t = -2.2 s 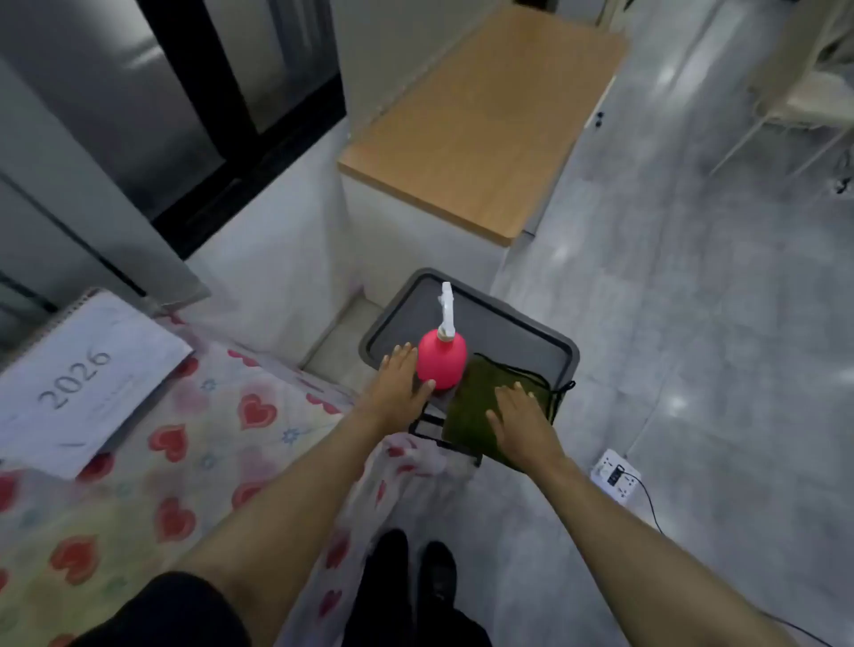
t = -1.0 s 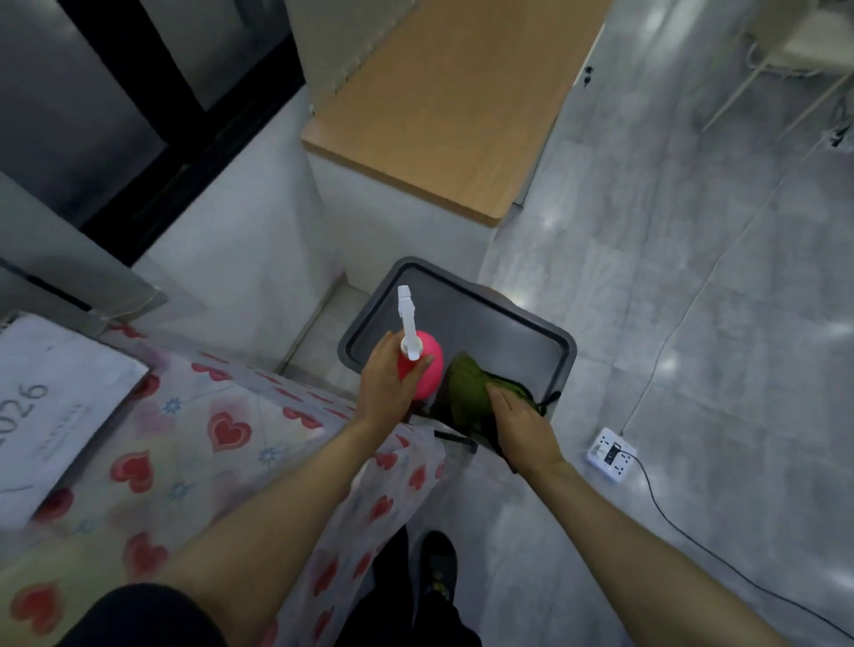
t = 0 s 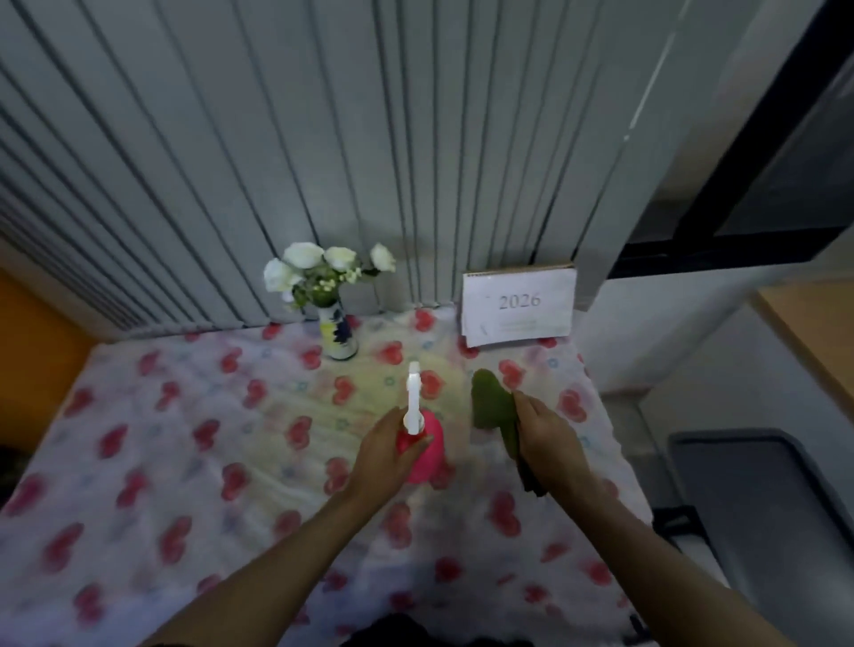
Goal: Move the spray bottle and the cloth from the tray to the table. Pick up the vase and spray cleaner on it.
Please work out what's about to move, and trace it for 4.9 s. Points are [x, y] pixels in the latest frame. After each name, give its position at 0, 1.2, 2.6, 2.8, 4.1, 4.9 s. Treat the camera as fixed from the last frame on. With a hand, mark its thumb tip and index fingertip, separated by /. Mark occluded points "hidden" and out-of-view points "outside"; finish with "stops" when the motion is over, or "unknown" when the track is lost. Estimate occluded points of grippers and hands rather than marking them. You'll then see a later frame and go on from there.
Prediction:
pink spray bottle: [422, 439] [306, 465] [291, 454] [294, 450] [320, 479] [288, 470]
dark green cloth: [499, 415] [389, 448] [406, 449] stops
blue and white vase with white roses: [335, 328] [335, 328] [331, 334] [319, 329] [288, 320] [247, 343]
left hand: [427, 436]/[419, 421] [293, 472]/[287, 443] [321, 305]/[314, 301] [306, 293]/[300, 289] [254, 271]/[258, 259] [270, 284]/[262, 272]
right hand: [512, 411]/[509, 398] [360, 470]/[372, 443] [277, 432]/[295, 392] [290, 414]/[297, 383] [300, 369]/[314, 408] [272, 365]/[290, 396]

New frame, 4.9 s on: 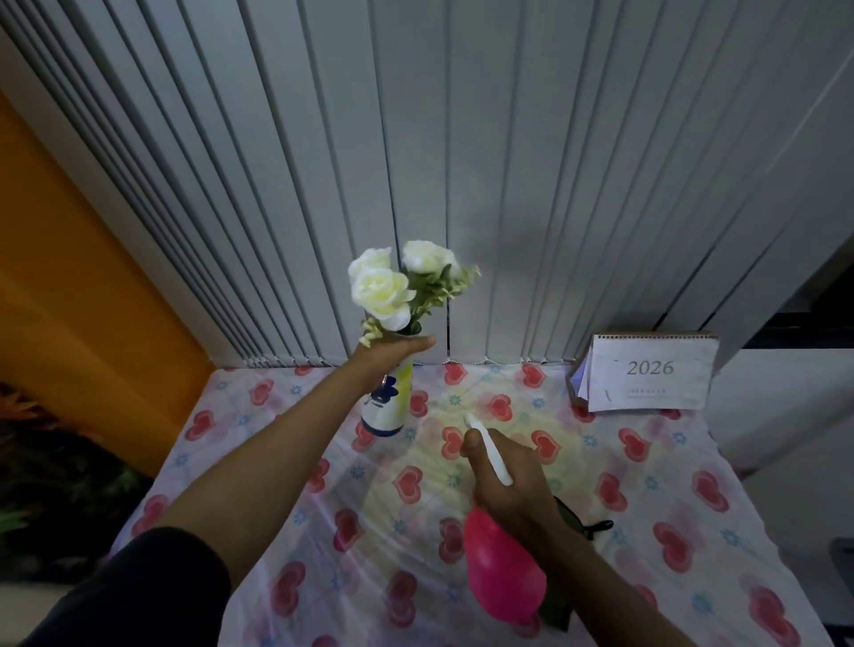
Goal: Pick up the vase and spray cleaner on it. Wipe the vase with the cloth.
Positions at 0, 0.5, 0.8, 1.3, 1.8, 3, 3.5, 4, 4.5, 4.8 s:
pink spray bottle: [502, 555] [481, 548] [485, 565] [445, 549] [431, 536] [444, 527] stops
dark green cloth: [567, 534] [567, 534] [567, 534] [567, 534] [567, 534] [514, 452] [474, 368] [485, 359] [490, 389] [495, 345]
blue and white vase with white roses: [390, 390] [404, 386] [404, 378] [404, 379] [402, 402] [442, 400] [454, 344] [477, 356] [472, 354] [484, 347]
left hand: [435, 337]/[424, 323] [426, 326]/[420, 325] [419, 318]/[413, 317] [415, 327]/[407, 323] [416, 353]/[400, 346] [444, 354]/[431, 349] [479, 301]/[469, 304] [491, 293]/[495, 292] [486, 284]/[486, 285] [495, 275]/[506, 277]
right hand: [473, 431]/[474, 463] [445, 412]/[453, 455] [444, 427]/[458, 469] [422, 469]/[430, 469] [407, 495]/[436, 461] [530, 431]/[526, 437] [485, 338]/[481, 325] [505, 296]/[482, 307] [497, 363]/[496, 345] [516, 293]/[493, 307]

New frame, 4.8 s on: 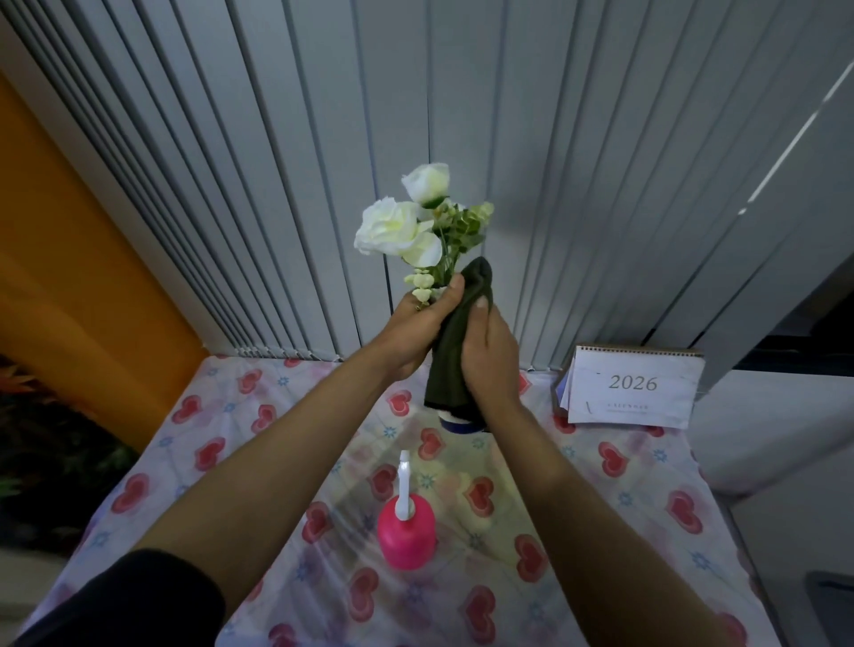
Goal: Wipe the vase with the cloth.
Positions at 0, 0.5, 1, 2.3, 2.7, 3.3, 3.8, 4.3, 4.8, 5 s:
dark green cloth: [452, 350] [456, 362] [457, 402] [467, 369] [470, 349] [463, 329] [455, 350] [460, 398] [475, 345] [491, 310]
blue and white vase with white roses: [442, 351] [446, 360] [444, 341] [445, 305] [449, 300] [441, 297] [442, 300] [449, 291] [451, 281] [459, 285]
left hand: [461, 280]/[473, 282] [469, 294]/[479, 295] [459, 261]/[463, 258] [463, 238]/[458, 261] [472, 238]/[470, 251] [465, 229]/[465, 237] [468, 242]/[464, 255] [453, 183]/[463, 214] [477, 208]/[477, 237] [480, 214]/[481, 261]
right hand: [481, 299]/[461, 312] [485, 301]/[465, 308] [466, 367]/[466, 355] [457, 323]/[471, 308] [485, 287]/[479, 279] [482, 250]/[461, 256] [479, 268]/[462, 269] [468, 320]/[464, 306] [484, 263]/[471, 260] [507, 209]/[473, 229]

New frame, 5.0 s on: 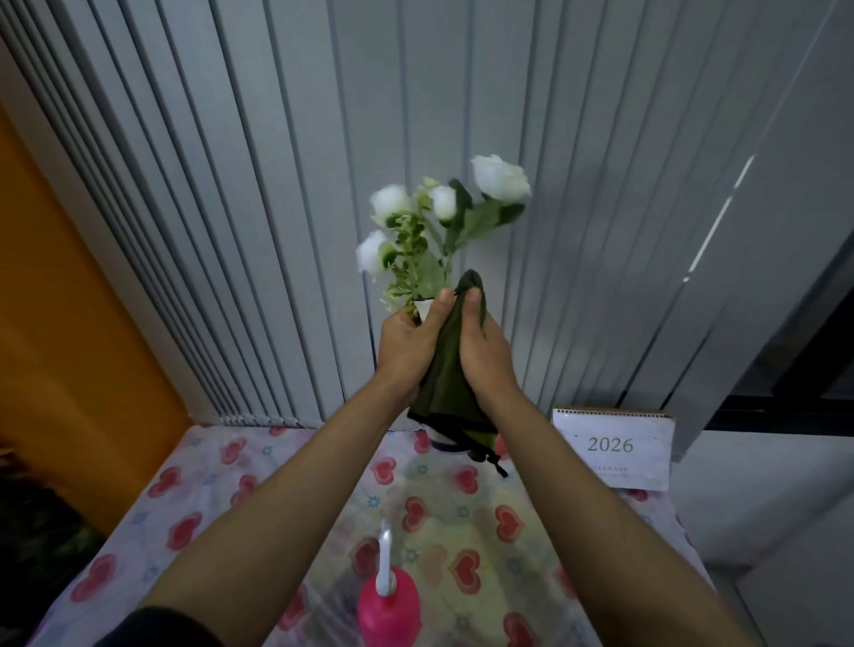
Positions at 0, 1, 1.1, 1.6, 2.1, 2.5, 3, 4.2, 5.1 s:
dark green cloth: [448, 376] [420, 475] [414, 446] [437, 447] [434, 445] [445, 386] [439, 409] [430, 404] [440, 434]
blue and white vase with white roses: [432, 354] [414, 376] [412, 372] [416, 365] [428, 360] [436, 349] [438, 356] [426, 338] [425, 359]
left hand: [448, 294]/[451, 332] [426, 293]/[437, 316] [430, 298]/[435, 328] [404, 281]/[434, 302] [459, 308]/[451, 318] [459, 301]/[463, 312] [467, 310]/[462, 333] [452, 287]/[449, 328] [437, 280]/[452, 302]
right hand: [470, 289]/[445, 305] [451, 402]/[425, 413] [432, 389]/[430, 382] [423, 379]/[427, 352] [420, 396]/[451, 358] [474, 310]/[442, 331] [472, 337]/[448, 343] [451, 321]/[440, 317] [460, 343]/[428, 356]

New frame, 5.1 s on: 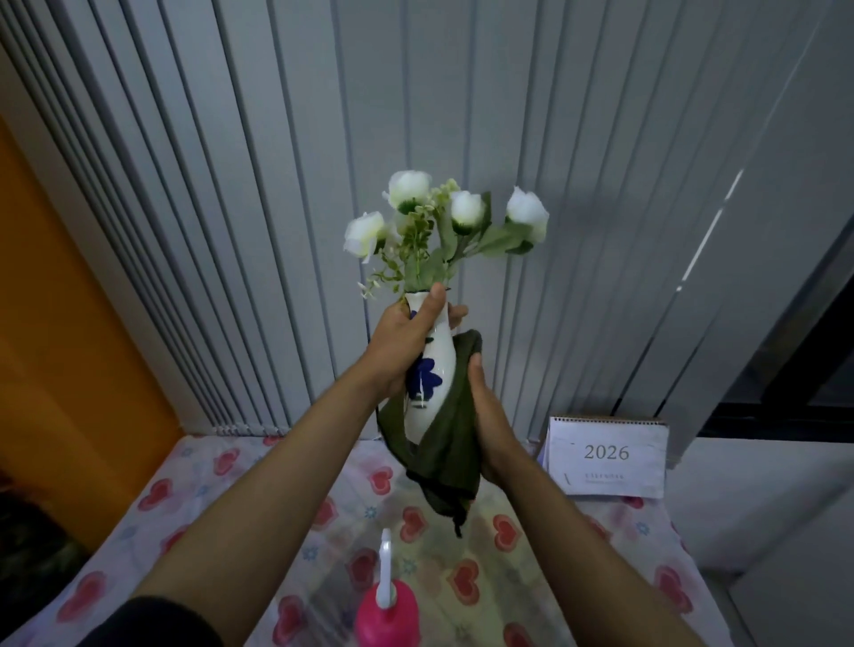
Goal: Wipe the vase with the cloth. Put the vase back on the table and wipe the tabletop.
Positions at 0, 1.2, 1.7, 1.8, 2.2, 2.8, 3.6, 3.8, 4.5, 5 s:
dark green cloth: [444, 443] [429, 476] [448, 486] [449, 489] [455, 499] [461, 501] [447, 523] [445, 523] [469, 546] [355, 531]
blue and white vase with white roses: [428, 368] [425, 406] [436, 401] [441, 395] [435, 400] [419, 445] [422, 451] stops
left hand: [442, 290]/[455, 311] [449, 345]/[443, 349] [444, 318]/[449, 332] [441, 307]/[446, 330] [443, 330]/[443, 339] [441, 412]/[429, 409] [441, 438]/[429, 421] [413, 473]/[402, 459] [362, 547]/[357, 521] [339, 586]/[321, 564]
right hand: [465, 352]/[431, 365] [448, 413]/[433, 423] [462, 377]/[427, 390] unknown

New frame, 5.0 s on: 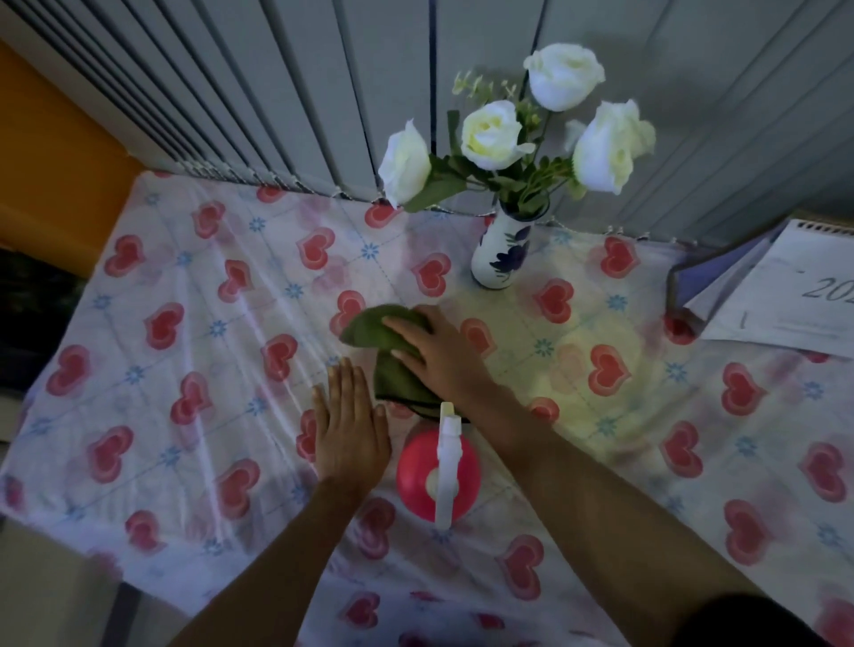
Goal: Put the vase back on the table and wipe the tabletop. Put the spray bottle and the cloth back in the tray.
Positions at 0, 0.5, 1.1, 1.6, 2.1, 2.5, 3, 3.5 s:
pink spray bottle: [439, 474] [439, 474] [439, 474] [480, 486] outside outside outside outside
dark green cloth: [395, 351] [546, 409] [574, 489] [615, 540] outside outside outside outside
left hand: [374, 405]/[351, 373] [376, 405]/[353, 371] [421, 489]/[403, 421] [493, 500]/[491, 465] outside outside outside outside
right hand: [398, 350]/[389, 317] [557, 413]/[561, 380] [587, 487]/[602, 449] [616, 558]/[639, 508] outside outside outside outside

